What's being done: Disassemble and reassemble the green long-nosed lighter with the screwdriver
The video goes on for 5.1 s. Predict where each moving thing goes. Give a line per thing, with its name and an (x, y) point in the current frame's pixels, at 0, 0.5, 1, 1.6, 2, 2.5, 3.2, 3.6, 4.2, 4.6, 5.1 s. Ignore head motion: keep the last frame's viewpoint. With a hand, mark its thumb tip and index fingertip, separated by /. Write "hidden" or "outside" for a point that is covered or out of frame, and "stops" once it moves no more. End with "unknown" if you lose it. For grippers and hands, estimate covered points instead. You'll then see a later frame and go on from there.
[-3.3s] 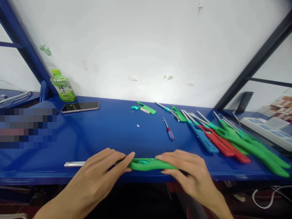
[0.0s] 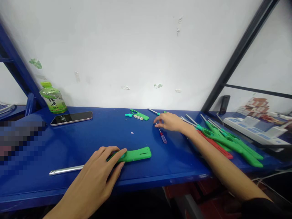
tiny screw: hidden hidden hidden hidden hidden hidden (151, 135) (148, 149) stops
right hand: (156, 125)/(155, 124) (158, 125)/(158, 122) (158, 125)/(164, 125) (162, 126)/(163, 122) (160, 127)/(162, 125) (161, 127)/(162, 124) (153, 136)/(154, 137) (151, 153)/(151, 154) (147, 151)/(151, 152) (147, 151)/(151, 153) (147, 154)/(153, 153)

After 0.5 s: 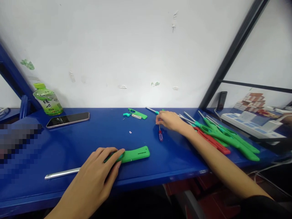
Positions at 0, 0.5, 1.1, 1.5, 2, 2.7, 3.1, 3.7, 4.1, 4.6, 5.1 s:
tiny screw: hidden hidden hidden hidden hidden (149, 133) (147, 148) stops
right hand: (156, 124)/(157, 120) (157, 123)/(162, 123) (160, 124)/(162, 120) (159, 126)/(161, 123) (159, 125)/(160, 122) (151, 134)/(152, 135) (149, 152)/(149, 152) (146, 150)/(149, 151) (145, 150)/(150, 151) (145, 153)/(151, 151) (143, 154)/(152, 151)

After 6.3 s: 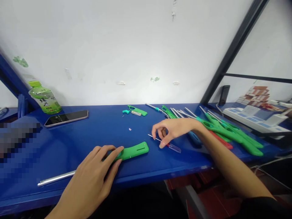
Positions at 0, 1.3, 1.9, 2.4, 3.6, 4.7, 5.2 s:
small purple-handled screwdriver: (167, 144) (149, 119) (154, 116) (157, 108) (146, 124) (149, 131) (152, 133)
right hand: (159, 148)/(156, 140) (149, 119)/(145, 125) (149, 116)/(148, 118) (151, 110)/(153, 120) (141, 135)/(141, 123) (151, 120)/(144, 116) (153, 129)/(149, 121)

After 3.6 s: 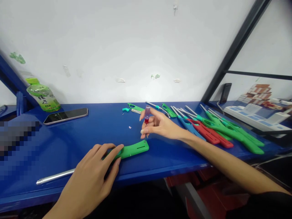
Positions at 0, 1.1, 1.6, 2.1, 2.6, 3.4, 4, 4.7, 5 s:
small purple-handled screwdriver: (146, 122) (149, 129) (152, 131) (150, 129) (150, 130) (147, 130) (148, 129) (149, 130) (151, 129)
right hand: (140, 133)/(141, 121) (151, 118)/(144, 113) (153, 126)/(149, 119) (152, 117)/(139, 111) (145, 127)/(140, 118) (144, 127)/(138, 118) (145, 125)/(142, 117) (145, 124)/(144, 118) (144, 132)/(151, 116)

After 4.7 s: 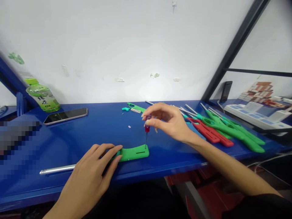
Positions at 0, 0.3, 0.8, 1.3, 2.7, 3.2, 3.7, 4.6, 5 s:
green long-nosed lighter: (117, 156) (117, 156) (117, 156) (116, 156) (117, 156) (117, 156) (116, 156) (120, 142) (136, 117)
small purple-handled screwdriver: (147, 129) (150, 128) (147, 130) (146, 130) (148, 131) (147, 113) (142, 124) stops
left hand: (120, 157)/(124, 147) (121, 158)/(125, 147) (120, 159)/(123, 148) (120, 159)/(123, 147) (120, 158)/(124, 147) (120, 159)/(124, 147) (122, 161)/(122, 144) (100, 142)/(109, 142) (99, 144)/(108, 137)
right hand: (143, 124)/(143, 117) (142, 131)/(150, 115) (142, 127)/(140, 118) (146, 121)/(138, 120) (142, 129)/(145, 125) (147, 109)/(153, 108) (142, 124)/(143, 123) (138, 144)/(124, 134) (152, 133)/(138, 111)

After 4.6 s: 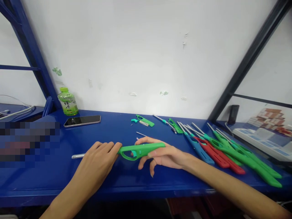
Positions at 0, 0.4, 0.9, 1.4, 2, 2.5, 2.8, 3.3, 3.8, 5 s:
green long-nosed lighter: (132, 151) (149, 130) (156, 123) (157, 123) (217, 115) (232, 144) (237, 149) stops
green lighter casing half: (176, 127) (176, 127) (176, 127) (176, 127) (176, 127) (176, 127) (176, 127) (176, 127) hidden (139, 164)
left hand: (112, 149)/(120, 150) (114, 151)/(123, 145) (120, 153)/(125, 156) (120, 153)/(125, 156) (119, 156)/(122, 152) (119, 156)/(121, 151) (122, 156)/(124, 153) (121, 155)/(124, 153) (121, 155)/(124, 153) (108, 153)/(118, 151)
right hand: (150, 156)/(137, 145) (163, 147)/(150, 124) (169, 139)/(166, 124) (166, 138)/(159, 121) (223, 130)/(224, 115) (240, 150)/(235, 143) (239, 151)/(233, 148) (206, 129)/(202, 130) unknown

